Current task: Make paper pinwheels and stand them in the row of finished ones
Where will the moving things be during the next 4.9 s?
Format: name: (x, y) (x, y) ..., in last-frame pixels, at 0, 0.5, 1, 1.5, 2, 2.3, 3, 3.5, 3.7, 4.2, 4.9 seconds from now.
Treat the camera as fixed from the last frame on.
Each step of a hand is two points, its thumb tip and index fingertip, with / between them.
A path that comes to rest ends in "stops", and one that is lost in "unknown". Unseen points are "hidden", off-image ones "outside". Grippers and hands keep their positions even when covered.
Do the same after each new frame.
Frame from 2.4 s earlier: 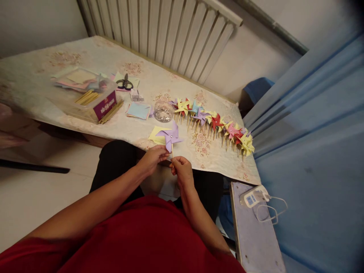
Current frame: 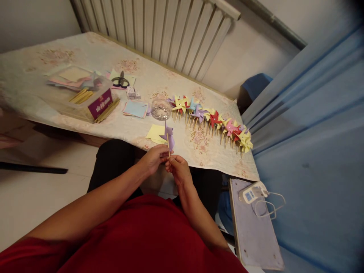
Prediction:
purple paper pinwheel: (168, 136) (168, 136) (168, 136) (173, 142) stops
left hand: (170, 150)/(169, 151) (170, 149)/(168, 150) (173, 149)/(169, 151) (175, 154)/(170, 156) (174, 155)/(169, 156) (174, 156)/(170, 156) (174, 157)/(171, 156) (174, 157)/(170, 156) (173, 157)/(170, 155) (172, 157)/(169, 154) (166, 156)/(165, 152)
right hand: (169, 157)/(168, 160) (169, 157)/(168, 160) (171, 155)/(171, 157) (173, 153)/(173, 155) (175, 152)/(176, 155) (175, 154)/(176, 155) (174, 158)/(178, 155) (173, 158)/(178, 153) (172, 161)/(177, 153) (168, 162)/(167, 163) (169, 160)/(169, 162)

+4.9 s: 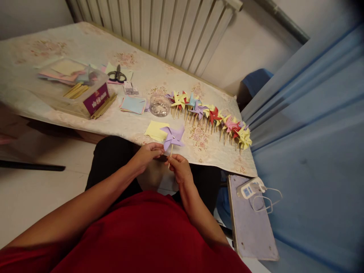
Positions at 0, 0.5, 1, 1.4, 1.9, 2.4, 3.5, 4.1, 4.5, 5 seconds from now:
purple paper pinwheel: (173, 138) (172, 138) (171, 138) (171, 138) (172, 138) (172, 138) (179, 126) (186, 112) (185, 108) (181, 108)
left hand: (165, 153)/(164, 148) (167, 153)/(165, 151) (165, 153)/(163, 153) (165, 152)/(163, 152) (167, 153)/(163, 154) (167, 154)/(165, 152) (175, 145)/(174, 144) (180, 130)/(176, 131) (179, 125)/(176, 127) (179, 122)/(177, 127)
right hand: (168, 157)/(168, 159) (167, 157)/(168, 159) (167, 157)/(167, 159) (167, 158)/(166, 159) (167, 157)/(167, 159) (168, 157)/(168, 159) (173, 144)/(172, 143) (178, 125)/(178, 128) (178, 119)/(177, 122) (178, 117)/(177, 120)

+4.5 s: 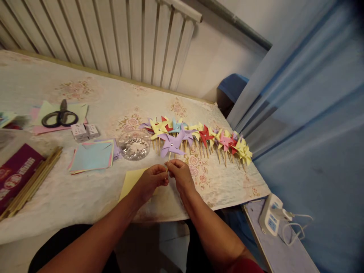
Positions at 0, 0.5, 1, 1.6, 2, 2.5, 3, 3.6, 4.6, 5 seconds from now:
purple paper pinwheel: (172, 145) (167, 146) (166, 146) (164, 146) (164, 145) (164, 145) (169, 148) (165, 147) stops
right hand: (167, 164)/(166, 167) (165, 161)/(165, 163) (182, 154)/(178, 151) (178, 157)/(176, 154) (170, 164)/(168, 160) (172, 160)/(169, 159) (171, 160)/(169, 161) (172, 164)/(168, 159) (170, 168)/(162, 162) (168, 170)/(159, 162)

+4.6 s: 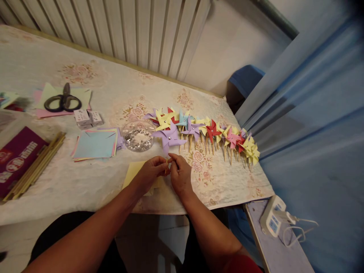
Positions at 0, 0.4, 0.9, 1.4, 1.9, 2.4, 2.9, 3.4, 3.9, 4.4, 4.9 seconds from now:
right hand: (174, 163)/(167, 155) (173, 164)/(164, 155) (192, 153)/(192, 143) (188, 155)/(184, 149) (181, 158)/(176, 155) (180, 154)/(177, 156) (178, 157)/(176, 155) (180, 158)/(176, 153) (175, 161)/(170, 156) stops

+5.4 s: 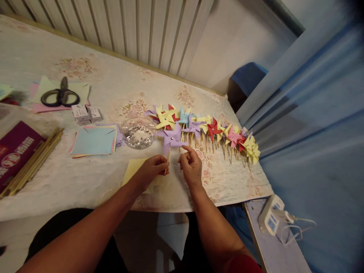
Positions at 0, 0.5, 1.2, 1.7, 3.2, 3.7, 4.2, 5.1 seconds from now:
right hand: (182, 155)/(182, 147) (177, 158)/(176, 151) (187, 150)/(182, 154) (182, 153)/(180, 153) (178, 161)/(171, 155) (187, 155)/(186, 147) (182, 158)/(180, 149) (189, 155)/(187, 152)

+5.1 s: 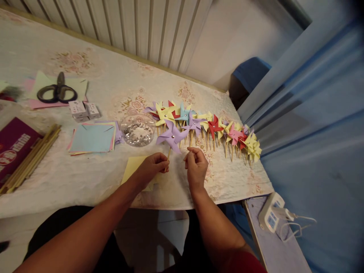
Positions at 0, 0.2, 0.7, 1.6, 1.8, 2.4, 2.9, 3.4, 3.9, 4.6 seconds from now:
right hand: (190, 153)/(187, 150) (189, 151)/(185, 150) (184, 150)/(179, 151) (177, 156)/(172, 151) (175, 157)/(171, 152) (172, 162)/(171, 164) (165, 169)/(165, 172) stops

